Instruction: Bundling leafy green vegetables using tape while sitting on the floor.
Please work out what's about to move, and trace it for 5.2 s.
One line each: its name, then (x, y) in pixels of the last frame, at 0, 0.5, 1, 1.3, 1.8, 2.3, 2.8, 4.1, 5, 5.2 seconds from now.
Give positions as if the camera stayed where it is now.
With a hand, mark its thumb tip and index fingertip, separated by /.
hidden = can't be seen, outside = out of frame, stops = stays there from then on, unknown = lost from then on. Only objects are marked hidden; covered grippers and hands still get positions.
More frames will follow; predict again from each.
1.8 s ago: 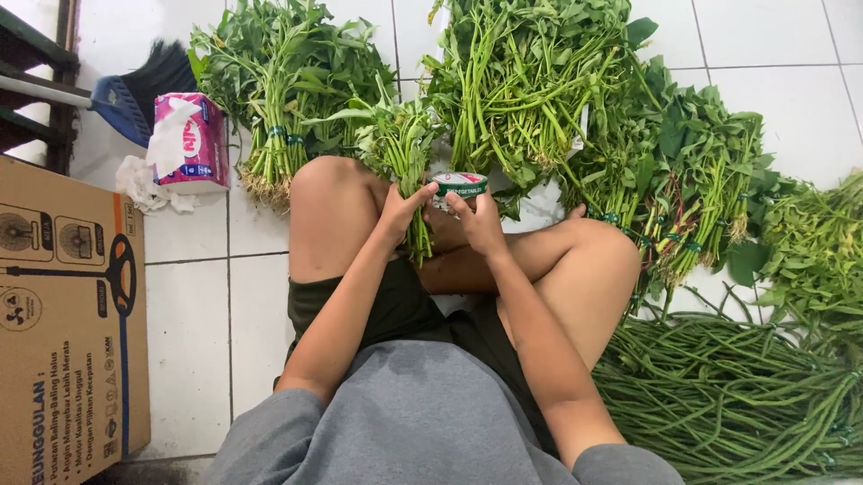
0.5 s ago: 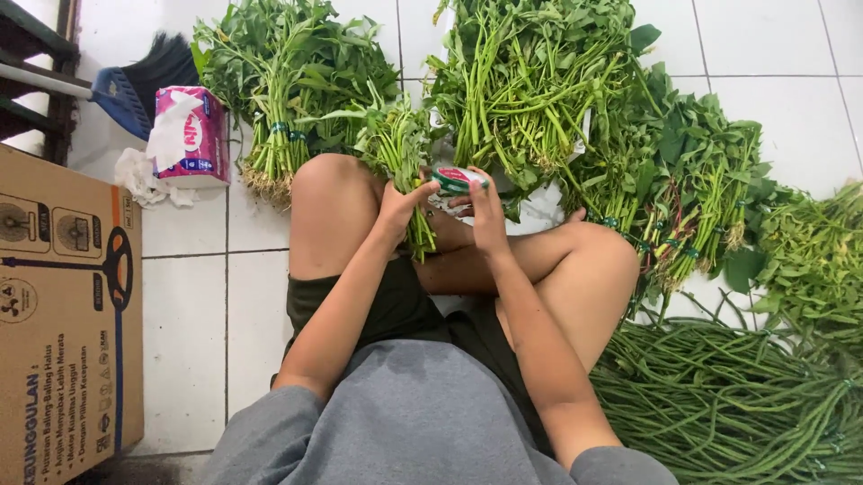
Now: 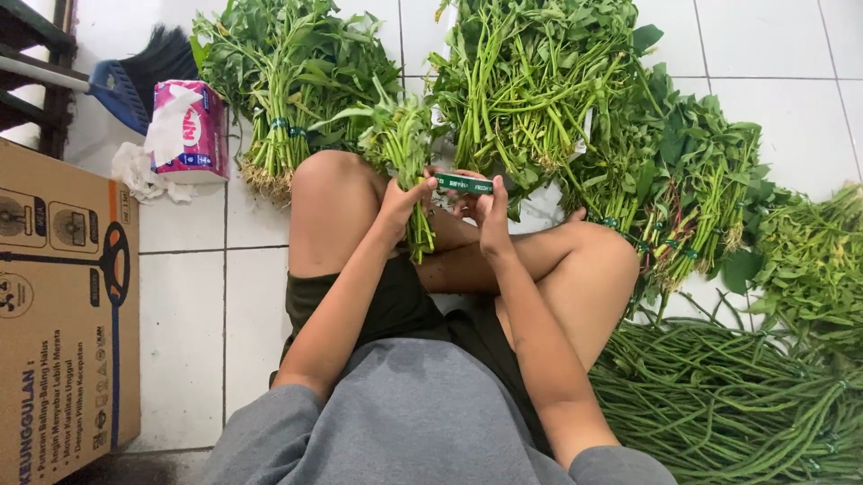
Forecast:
roll of green tape: (464, 183) (464, 182) (465, 180) (461, 178) (468, 184) (457, 182) (468, 183) (451, 194) (454, 209) (455, 211)
right hand: (503, 178)/(459, 172) (504, 176)/(466, 165) (503, 174)/(480, 168) (487, 175)/(477, 168) (510, 176)/(459, 177) (486, 179)/(465, 168) (508, 174)/(458, 173) (483, 179)/(453, 184) (439, 206)/(457, 215) (436, 205)/(451, 208)

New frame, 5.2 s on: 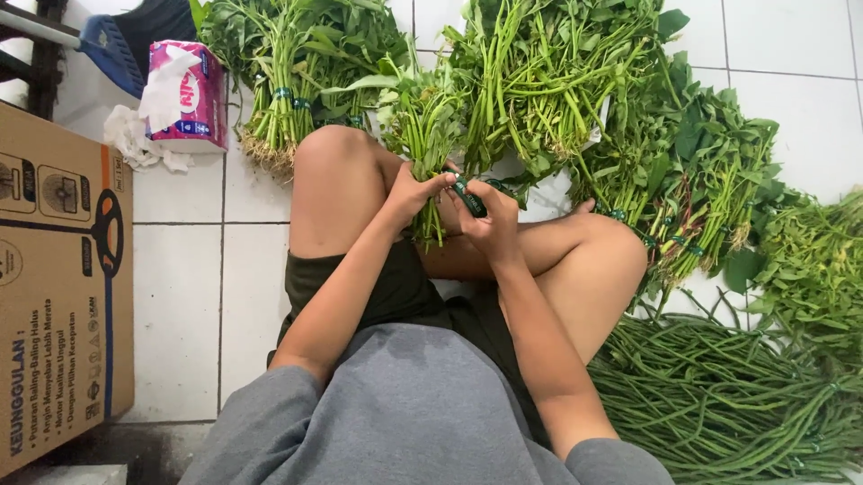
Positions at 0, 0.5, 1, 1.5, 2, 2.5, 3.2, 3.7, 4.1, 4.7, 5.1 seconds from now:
bunch of leafy greens: (423, 137) (416, 134) (412, 130) (424, 131) (395, 136) (405, 135) (412, 137) (413, 136) (415, 137) stops
roll of green tape: (467, 197) (473, 175) (476, 157) (478, 158) (470, 177) (456, 185) (463, 193) (467, 193) (473, 192) stops
left hand: (461, 170)/(446, 171) (449, 171)/(450, 161) (454, 176)/(449, 164) (466, 195)/(456, 184) (435, 149)/(424, 163) (437, 155)/(432, 156) (454, 165)/(439, 170) (457, 169)/(442, 174) (460, 171)/(442, 178) (462, 178)/(435, 186) (462, 179)/(435, 187)
right hand: (448, 190)/(464, 195) (469, 176)/(486, 166) (478, 174)/(487, 160) (474, 184)/(484, 164) (472, 188)/(487, 180) (458, 196)/(473, 188) (463, 185)/(474, 195) (479, 182)/(496, 209) (481, 181)/(490, 182) (489, 175)/(500, 193) (489, 174)/(495, 177)

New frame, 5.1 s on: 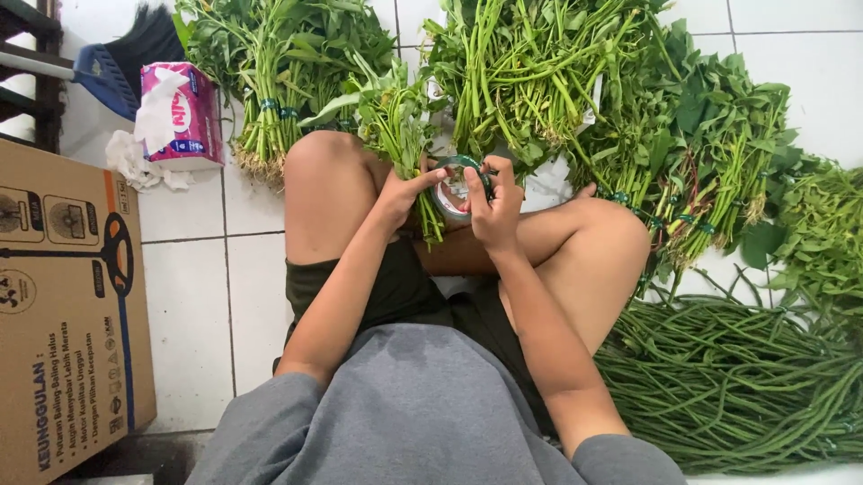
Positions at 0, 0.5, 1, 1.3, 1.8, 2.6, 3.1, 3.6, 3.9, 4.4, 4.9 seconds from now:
bunch of leafy greens: (401, 136) (399, 132) (403, 132) (410, 135) (422, 130) (410, 127) (413, 126) (409, 131) (408, 130) (398, 128) (392, 128)
roll of green tape: (460, 189) (459, 184) (465, 189) (473, 187) (479, 186) (470, 175) (474, 174) (470, 179) (473, 181) (456, 177) (447, 178)
left hand: (445, 176)/(420, 186) (451, 173)/(424, 181) (450, 182)/(428, 186) (457, 182)/(437, 182) (468, 172)/(445, 176) (460, 165)/(440, 156) (463, 161)/(431, 175) (468, 163)/(435, 180) (466, 166)/(437, 182) (438, 157)/(419, 169) (433, 154)/(413, 168)
right hand: (469, 169)/(476, 172) (472, 167)/(479, 192) (477, 165)/(488, 173) (481, 166)/(498, 176) (494, 162)/(504, 169) (481, 146)/(495, 158) (488, 144)/(495, 143) (477, 153)/(489, 166) (481, 152)/(492, 167) (492, 159)/(483, 154) (475, 166)/(475, 163)

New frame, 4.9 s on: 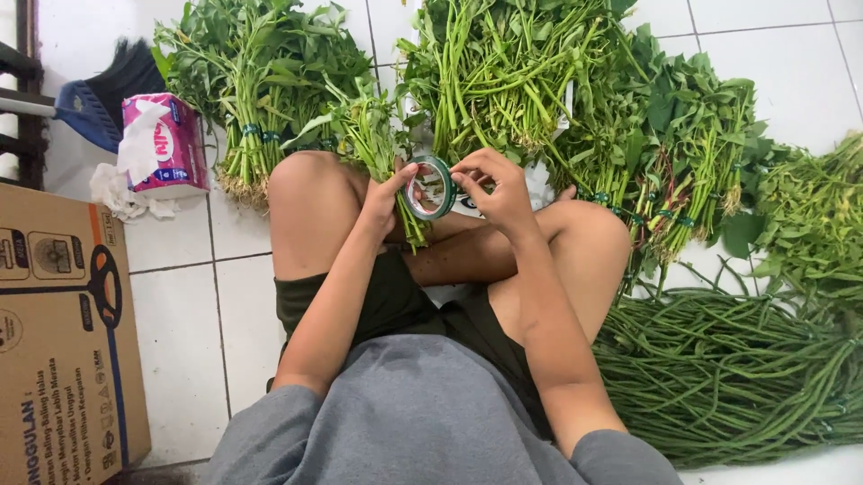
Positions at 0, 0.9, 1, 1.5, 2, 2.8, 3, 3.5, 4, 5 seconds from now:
bunch of leafy greens: (372, 143) (371, 144) (372, 145) (371, 145) (385, 148) (339, 88) (371, 105) (343, 87) (346, 95) (369, 168)
roll of green tape: (429, 187) (424, 177) (425, 176) (428, 172) (435, 171) (451, 192) (450, 193) (447, 216) (447, 231) (420, 216)
left hand: (414, 165)/(396, 179) (408, 158)/(395, 170) (409, 156)/(396, 167) (409, 155)/(398, 167) (426, 163)/(417, 169) (425, 133)/(414, 151) (406, 144)/(409, 155) (383, 108)/(396, 106) (396, 109)/(404, 103) (425, 158)/(432, 171)
right hand: (454, 174)/(454, 171) (463, 180)/(460, 183) (462, 180)/(460, 182) (462, 177)/(462, 183) (454, 186)/(478, 180) (452, 193)/(469, 174) (450, 198)/(469, 173) (451, 201)/(468, 185) (442, 207)/(457, 199) (429, 196)/(441, 189)

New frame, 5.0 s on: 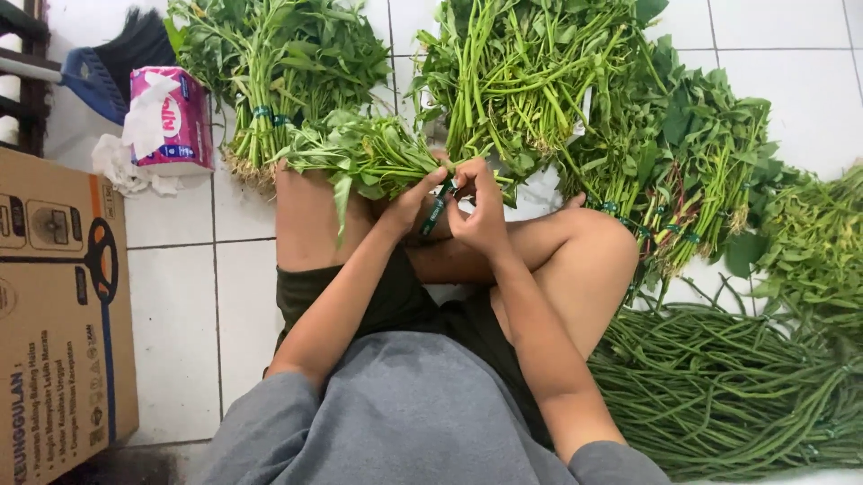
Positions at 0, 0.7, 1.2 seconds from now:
left hand: (444, 151)/(448, 164) (447, 170)/(439, 156) (448, 169)/(442, 153)
right hand: (447, 190)/(460, 185) (447, 175)/(466, 163) (454, 170)/(473, 160)

